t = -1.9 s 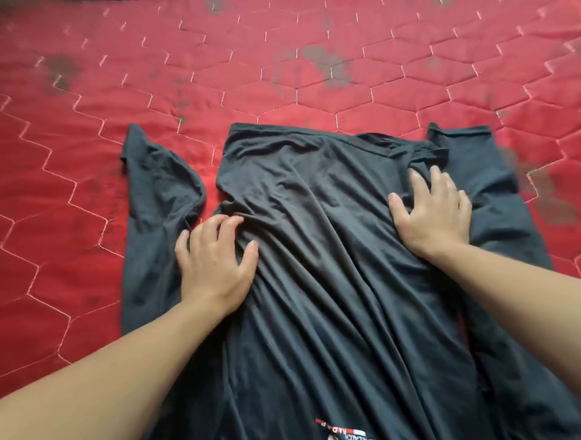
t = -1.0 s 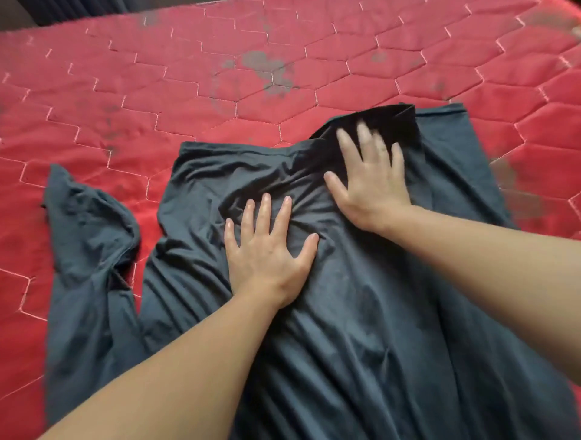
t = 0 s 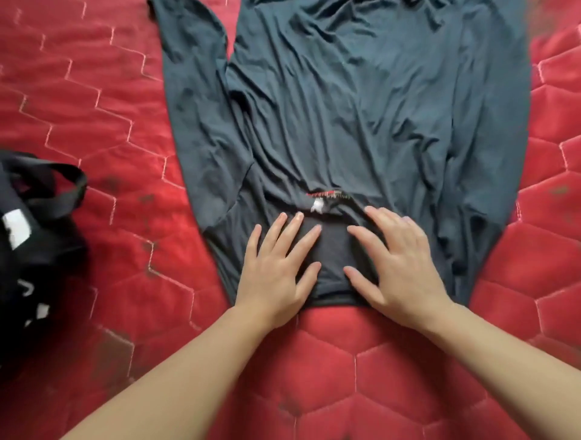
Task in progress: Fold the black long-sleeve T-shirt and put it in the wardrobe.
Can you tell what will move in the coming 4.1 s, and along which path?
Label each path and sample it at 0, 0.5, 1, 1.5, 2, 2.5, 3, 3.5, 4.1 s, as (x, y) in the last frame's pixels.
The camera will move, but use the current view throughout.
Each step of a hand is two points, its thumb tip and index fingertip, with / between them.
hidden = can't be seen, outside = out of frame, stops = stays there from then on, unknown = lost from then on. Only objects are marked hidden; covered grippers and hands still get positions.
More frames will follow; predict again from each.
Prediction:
black long-sleeve T-shirt: (345, 136) (333, 171) (339, 179) (360, 173) (363, 168) (363, 166) (394, 150) (371, 128) (341, 171)
left hand: (317, 267)/(316, 230) (234, 335)/(249, 324) (388, 344)/(387, 324) (482, 315)/(471, 286) (497, 332)/(491, 323) (516, 227)/(501, 193) (569, 125)/(509, 138) (541, 106)/(563, 91) (391, 118)/(394, 130)
right hand: (348, 270)/(353, 233) (417, 356)/(415, 354) (482, 277)/(493, 284) (527, 301)/(537, 321) outside (516, 179)/(539, 184) (546, 162)/(574, 194) (564, 16)/(574, 14) (437, 76)/(438, 90)

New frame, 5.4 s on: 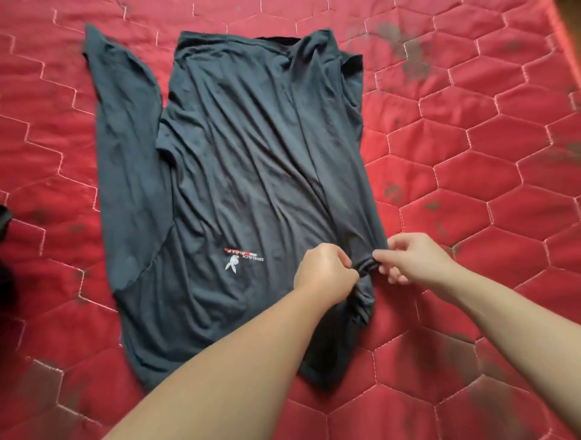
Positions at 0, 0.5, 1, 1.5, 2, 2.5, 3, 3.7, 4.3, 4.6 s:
black long-sleeve T-shirt: (254, 191) (252, 206) (240, 195) (227, 191) (235, 177) (258, 182) (256, 201) (249, 309) (249, 255) (250, 210)
left hand: (348, 273)/(353, 267) (170, 233)/(171, 219) (131, 194)/(112, 183) (158, 205)/(170, 160) (168, 213)/(202, 190) (171, 212)/(202, 193) (201, 305)/(209, 248) outside (124, 229)/(133, 233) (152, 105)/(170, 131)
right hand: (374, 257)/(380, 261) (272, 264)/(270, 239) (138, 179)/(135, 179) (136, 119)/(137, 125) outside (225, 74)/(235, 86) (263, 356)/(281, 311) outside (370, 259)/(364, 259) (352, 161)/(340, 158)

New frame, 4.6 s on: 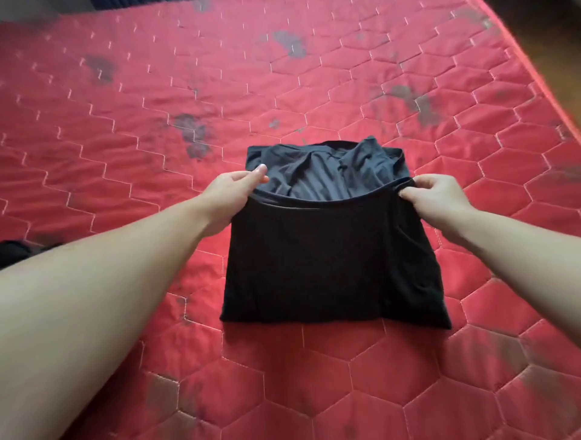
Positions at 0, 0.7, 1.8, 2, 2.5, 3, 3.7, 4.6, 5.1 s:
black long-sleeve T-shirt: (327, 236) (332, 206) (334, 202) (333, 202) (340, 230) (352, 240) (370, 268) (316, 226) (304, 222)
left hand: (270, 169)/(274, 184) (292, 149)/(294, 138) (315, 252)/(319, 223) (321, 265)/(342, 234) (364, 313)/(366, 306) (399, 305)/(371, 314) (425, 339)/(419, 335) (234, 251)/(254, 248) (232, 245)/(242, 260)
right hand: (403, 194)/(395, 193) (365, 139)/(363, 126) (391, 270)/(387, 239) (389, 266)/(385, 240) (362, 313)/(360, 301) (437, 274)/(441, 281) (419, 235)/(429, 236) (345, 155)/(344, 162) (309, 241)/(296, 221)

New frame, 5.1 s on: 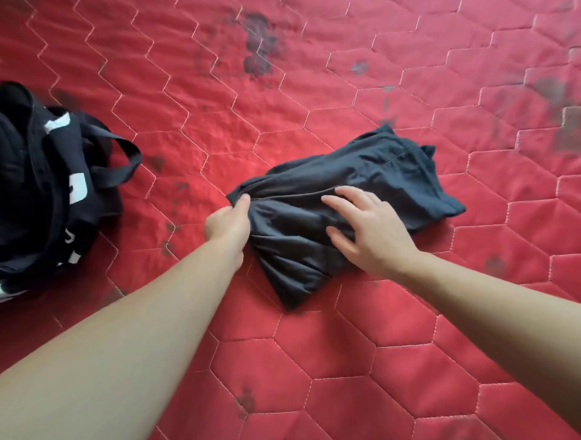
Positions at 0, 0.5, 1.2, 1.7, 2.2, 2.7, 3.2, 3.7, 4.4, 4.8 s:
black long-sleeve T-shirt: (336, 204) (337, 201) (341, 201) (411, 271) (418, 277) (418, 274) (444, 270) hidden hidden hidden
left hand: (243, 193)/(246, 215) (266, 200)/(256, 222) (256, 208)/(264, 215) (347, 287)/(347, 274) (372, 222)/(363, 246) (387, 213)/(360, 240) (410, 246)/(384, 246) unknown
right hand: (330, 230)/(327, 199) (293, 248)/(293, 210) (322, 262)/(311, 231) (425, 328)/(440, 344) (461, 271)/(463, 275) (449, 270)/(447, 282) (496, 260)/(478, 258) unknown

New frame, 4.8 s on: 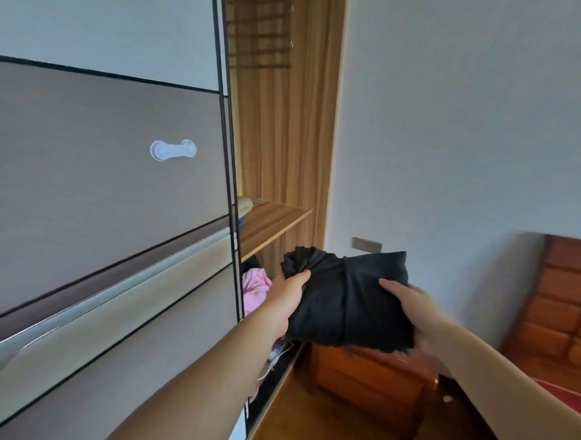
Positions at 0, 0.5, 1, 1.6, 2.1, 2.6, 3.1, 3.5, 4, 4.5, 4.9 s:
black long-sleeve T-shirt: (348, 299) (320, 226) (283, 206) (238, 190) (219, 200) (222, 196) (251, 184) (251, 184) (251, 184) (251, 184) hidden
sliding wardrobe door with white latch: (109, 218) (109, 218) (109, 218) (109, 218) (109, 218) (109, 218) (109, 218) (109, 218) outside (47, 228) (114, 202)
left hand: (307, 267)/(299, 269) (288, 221)/(280, 224) (262, 201)/(252, 208) (221, 190)/(209, 194) (211, 204)/(189, 206) (213, 201)/(191, 198) (253, 194)/(236, 181) (234, 197)/(227, 171) (202, 224)/(188, 175) (223, 215)/(217, 171) (250, 203)/(250, 167)
right hand: (377, 279)/(378, 283) (332, 219)/(330, 217) (292, 198)/(290, 199) (245, 181)/(242, 187) (225, 198)/(221, 195) (228, 196)/(224, 191) (257, 196)/(252, 184) (250, 198)/(238, 183) (238, 205)/(220, 187) (257, 197)/(242, 183) (280, 193)/(267, 177)

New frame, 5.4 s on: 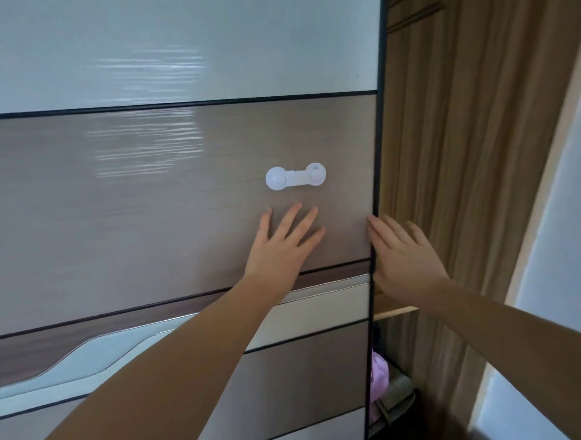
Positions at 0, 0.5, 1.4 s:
sliding wardrobe door with white latch: (191, 227) (269, 216) (333, 206)
left hand: (293, 261)/(321, 223) (352, 251)/(378, 214) (426, 232)/(454, 199)
right hand: (378, 271)/(371, 228) (376, 248)/(423, 229) (441, 234)/(486, 218)

